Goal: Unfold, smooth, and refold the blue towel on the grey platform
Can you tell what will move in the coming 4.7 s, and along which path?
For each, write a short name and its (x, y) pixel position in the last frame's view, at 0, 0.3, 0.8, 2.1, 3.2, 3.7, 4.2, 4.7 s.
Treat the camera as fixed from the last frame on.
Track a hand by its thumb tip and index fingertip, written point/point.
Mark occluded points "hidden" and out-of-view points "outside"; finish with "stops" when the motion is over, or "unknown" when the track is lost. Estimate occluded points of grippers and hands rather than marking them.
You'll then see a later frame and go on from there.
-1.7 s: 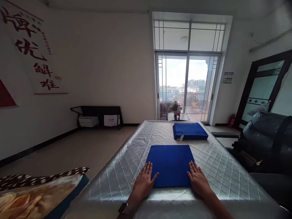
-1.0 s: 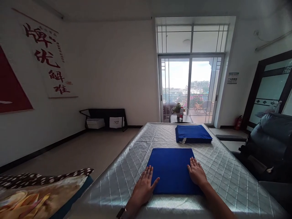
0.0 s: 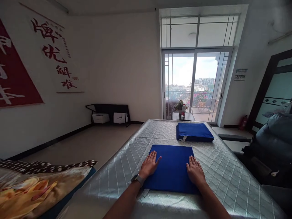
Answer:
left hand: (161, 158)/(157, 153) (156, 158)/(150, 152) (155, 158)/(151, 152) (188, 152)/(186, 148) (160, 148)/(155, 144) (160, 148)/(155, 144) (159, 147)/(153, 144) (190, 158)/(188, 151)
right hand: (188, 165)/(190, 158) (187, 165)/(190, 158) (186, 153)/(188, 148) (187, 153)/(188, 148) (186, 153)/(188, 147) (185, 156)/(188, 150) (185, 156)/(188, 150) (187, 158)/(187, 151)

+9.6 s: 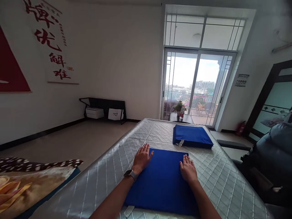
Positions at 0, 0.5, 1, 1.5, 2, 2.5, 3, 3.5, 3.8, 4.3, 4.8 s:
left hand: (154, 152)/(150, 145) (184, 163)/(180, 157) (153, 156)/(148, 151) (154, 156)/(148, 150) (153, 157)/(148, 151) (171, 162)/(168, 154) (178, 160)/(175, 154) (153, 156)/(149, 150) (153, 156)/(149, 150) (157, 156)/(152, 150) (181, 169)/(180, 161)
right hand: (181, 163)/(184, 156) (183, 164)/(184, 156) (181, 163)/(184, 156) (180, 161)/(184, 154) (181, 159)/(184, 153) (182, 160)/(185, 154) (182, 160)/(184, 154) (182, 160)/(184, 154) (182, 159)/(185, 153) (181, 168)/(184, 160) (182, 169)/(184, 160)

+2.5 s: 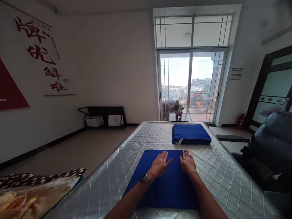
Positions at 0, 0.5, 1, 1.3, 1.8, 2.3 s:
left hand: (171, 160)/(168, 153) (177, 158)/(175, 153) (153, 156)/(149, 151) (153, 156)/(149, 151) (156, 156)/(152, 151) (181, 166)/(179, 159)
right hand: (181, 158)/(184, 151) (182, 158)/(184, 152) (181, 157)/(184, 152) (181, 157)/(184, 151) (181, 165)/(183, 157) (182, 166)/(183, 158)

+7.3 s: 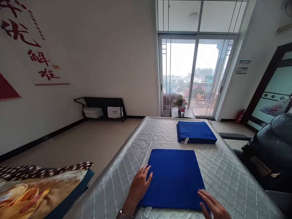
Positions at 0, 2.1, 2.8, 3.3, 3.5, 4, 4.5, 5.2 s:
left hand: (152, 173)/(152, 166) (156, 184)/(151, 171) (183, 165)/(180, 156) (160, 157)/(156, 150) (161, 157)/(156, 150) (160, 158)/(156, 151) (161, 157)/(156, 151) (186, 159)/(183, 151)
right hand: (198, 201)/(195, 187) (187, 166)/(189, 158) (189, 167)/(190, 159) (188, 166)/(190, 158) (188, 166)/(190, 158) (187, 157)/(189, 151) (188, 157)/(190, 150) (190, 158)/(190, 152)

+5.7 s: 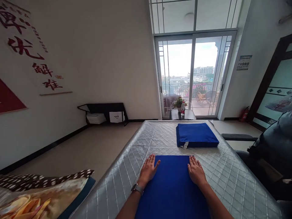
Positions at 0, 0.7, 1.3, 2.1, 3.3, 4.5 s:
left hand: (159, 162)/(155, 155) (159, 162)/(155, 155) (158, 162)/(154, 155) (170, 166)/(170, 159) (158, 167)/(153, 158) (194, 180)/(191, 167)
right hand: (189, 165)/(190, 157) (189, 166)/(189, 158) (188, 166)/(189, 157) (189, 167)/(190, 158) (187, 170)/(189, 161) (192, 181)/(189, 169)

